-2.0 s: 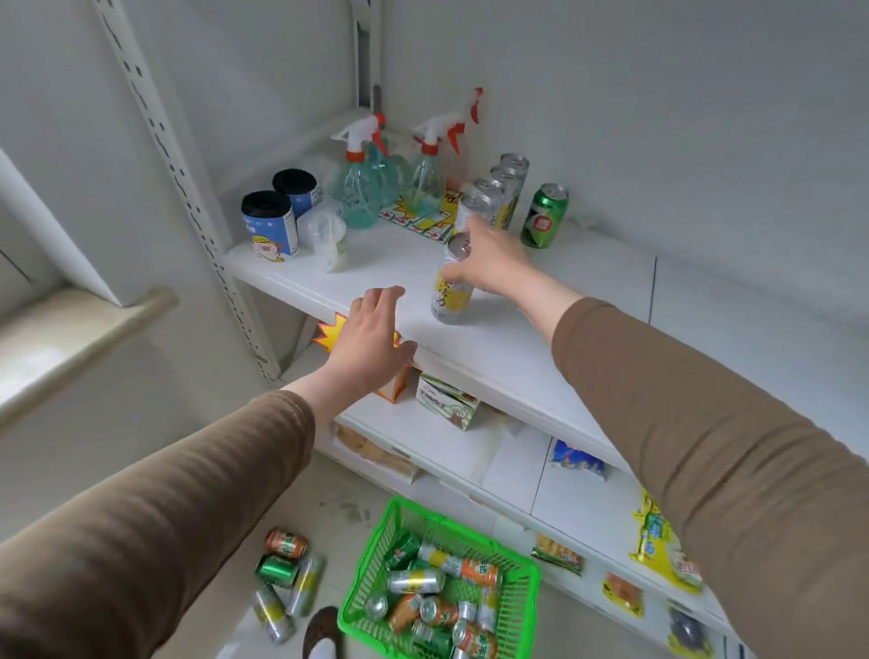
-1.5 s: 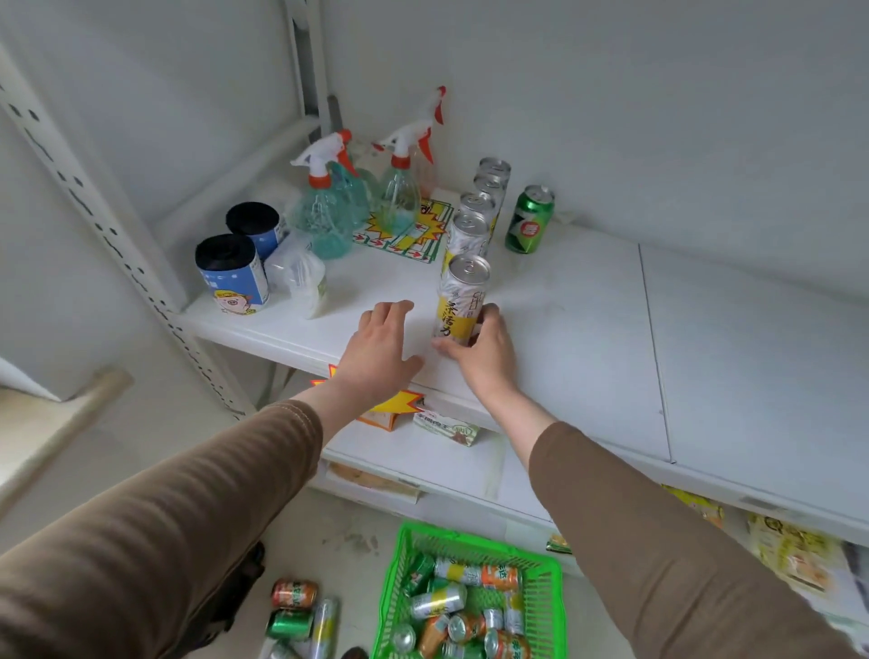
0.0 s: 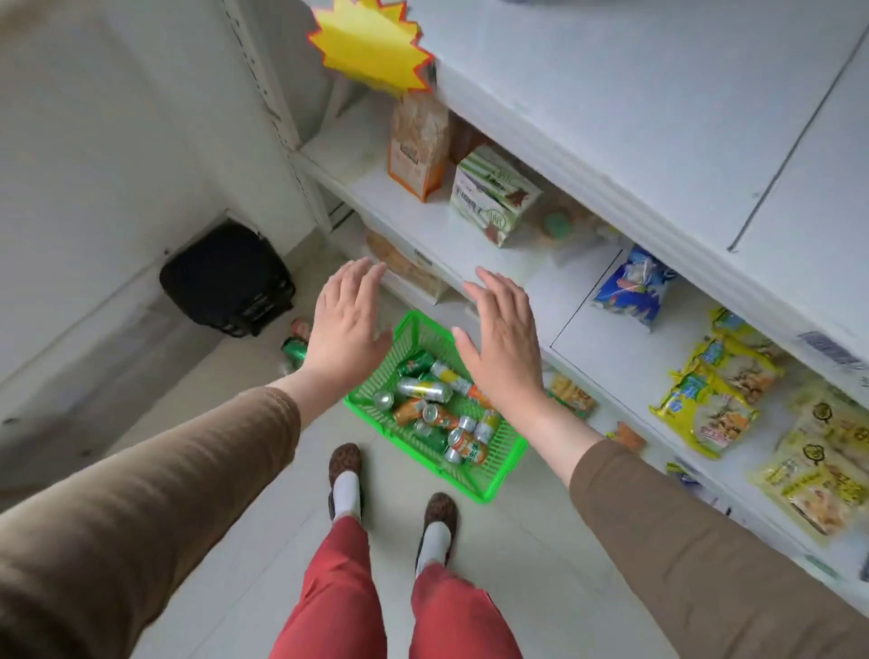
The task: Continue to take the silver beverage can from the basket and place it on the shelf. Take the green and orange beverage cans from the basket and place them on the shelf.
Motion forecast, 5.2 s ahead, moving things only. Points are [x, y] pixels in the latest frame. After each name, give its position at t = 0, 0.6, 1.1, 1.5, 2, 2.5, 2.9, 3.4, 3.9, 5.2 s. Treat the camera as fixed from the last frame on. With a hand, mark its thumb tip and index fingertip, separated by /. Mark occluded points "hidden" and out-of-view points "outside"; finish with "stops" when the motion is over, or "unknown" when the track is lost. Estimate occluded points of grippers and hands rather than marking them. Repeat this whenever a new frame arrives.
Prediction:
tall silver and yellow can: [425, 390] [425, 390] [416, 388] [424, 346] [473, 105] outside outside outside outside outside
left hand: [386, 338]/[380, 269] [399, 418]/[397, 382] [403, 413]/[401, 387] [399, 392]/[390, 358] [402, 220]/[385, 131] [431, 46]/outside [401, 11]/outside [410, 8]/outside [425, 84]/[416, 2] [391, 413]/[385, 388]
right hand: [459, 326]/[468, 284] [436, 402]/[443, 382] [423, 402]/[432, 380] [413, 369]/[430, 354] [445, 187]/[481, 131] outside outside outside [443, 57]/outside [402, 411]/[397, 386]

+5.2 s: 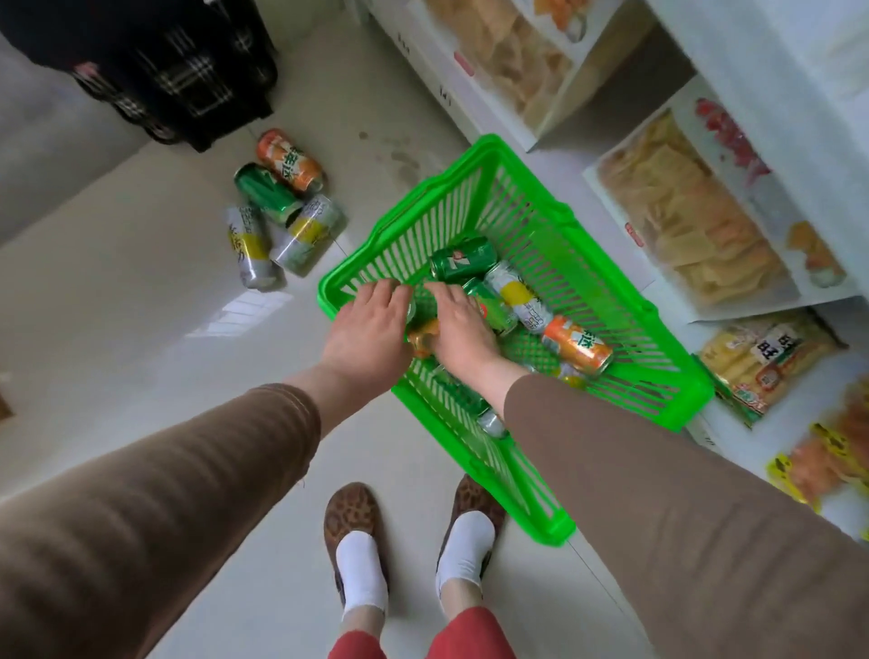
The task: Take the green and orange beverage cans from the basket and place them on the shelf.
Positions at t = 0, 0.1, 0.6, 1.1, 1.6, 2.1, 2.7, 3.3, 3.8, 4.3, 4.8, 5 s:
right hand: [429, 337]/[429, 287] [420, 332]/[412, 288] [410, 317]/[433, 277] unknown

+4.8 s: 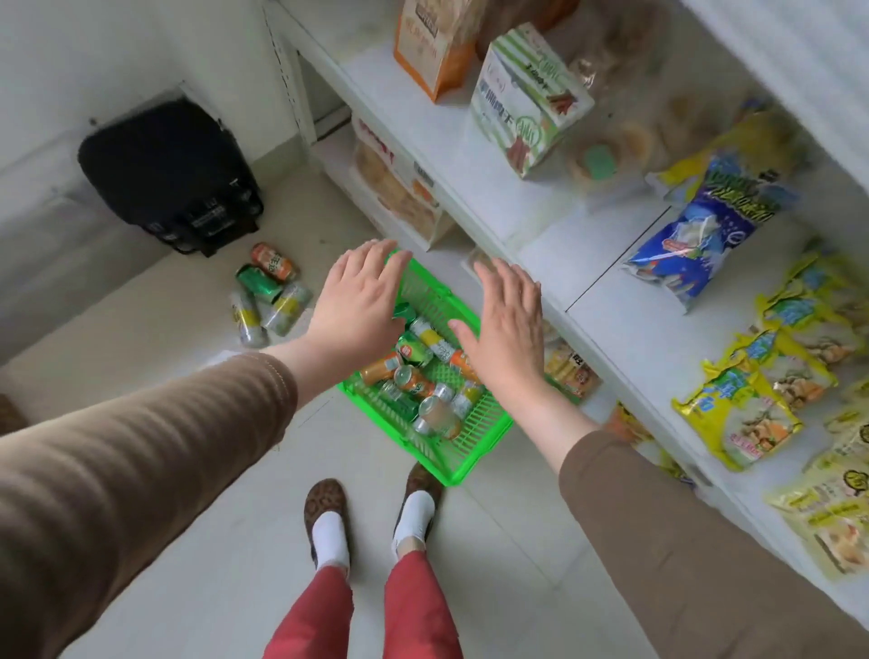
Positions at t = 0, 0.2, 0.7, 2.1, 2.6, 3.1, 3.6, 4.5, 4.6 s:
green 7Up can: [413, 349] [413, 349] [413, 349] [535, 110] outside outside outside stops
left hand: [395, 322]/[405, 252] [397, 358]/[399, 305] [389, 368]/[389, 332] [416, 237]/[404, 87] outside outside outside [454, 44]/outside [380, 149]/[374, 2]
right hand: [453, 319]/[482, 264] [442, 355]/[464, 315] [412, 361]/[426, 343] [496, 141]/[531, 110] outside outside outside [525, 14]/outside [450, 140]/[487, 55]

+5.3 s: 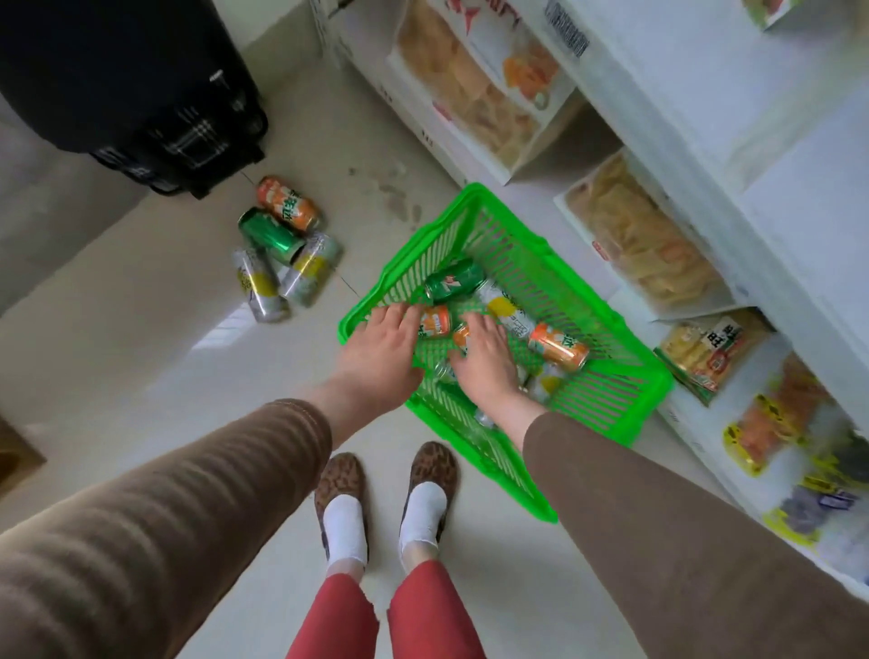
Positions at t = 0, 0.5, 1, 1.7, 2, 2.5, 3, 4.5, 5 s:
orange Mirinda can: [432, 321] [409, 317] [485, 264] hidden hidden hidden hidden hidden hidden
left hand: [423, 368]/[417, 299] [416, 352]/[410, 310] [441, 337]/[427, 246] unknown
right hand: [452, 353]/[461, 323] [428, 330]/[421, 307] [454, 296]/[499, 267] unknown

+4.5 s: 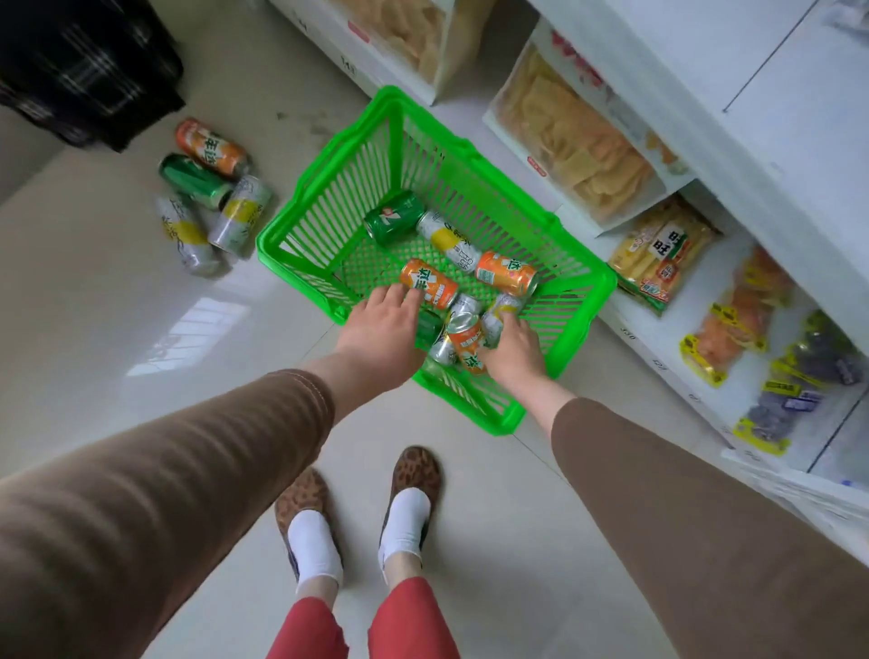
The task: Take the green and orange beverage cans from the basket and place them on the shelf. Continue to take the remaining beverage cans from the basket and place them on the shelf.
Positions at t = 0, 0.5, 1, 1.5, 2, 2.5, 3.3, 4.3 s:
orange Mirinda can: [470, 344] [462, 342] [584, 96] hidden hidden hidden hidden hidden
left hand: [425, 349]/[419, 283] [422, 350]/[420, 298] [415, 205]/[399, 45] unknown
right hand: [475, 349]/[497, 321] [462, 342]/[465, 309] outside/[561, 146] unknown

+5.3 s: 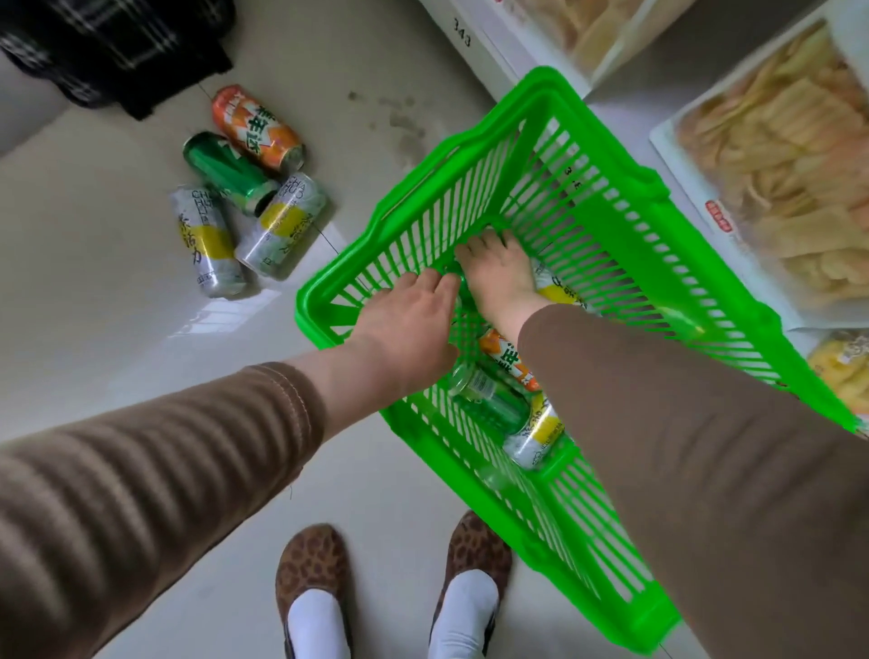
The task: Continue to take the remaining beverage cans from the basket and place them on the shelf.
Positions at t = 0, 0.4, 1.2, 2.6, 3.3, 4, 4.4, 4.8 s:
green 7Up can: [472, 258] [543, 239] hidden hidden hidden hidden hidden hidden
left hand: [457, 345]/[451, 272] [462, 373]/[440, 284] unknown
right hand: [482, 280]/[472, 256] [495, 268]/[550, 209] unknown

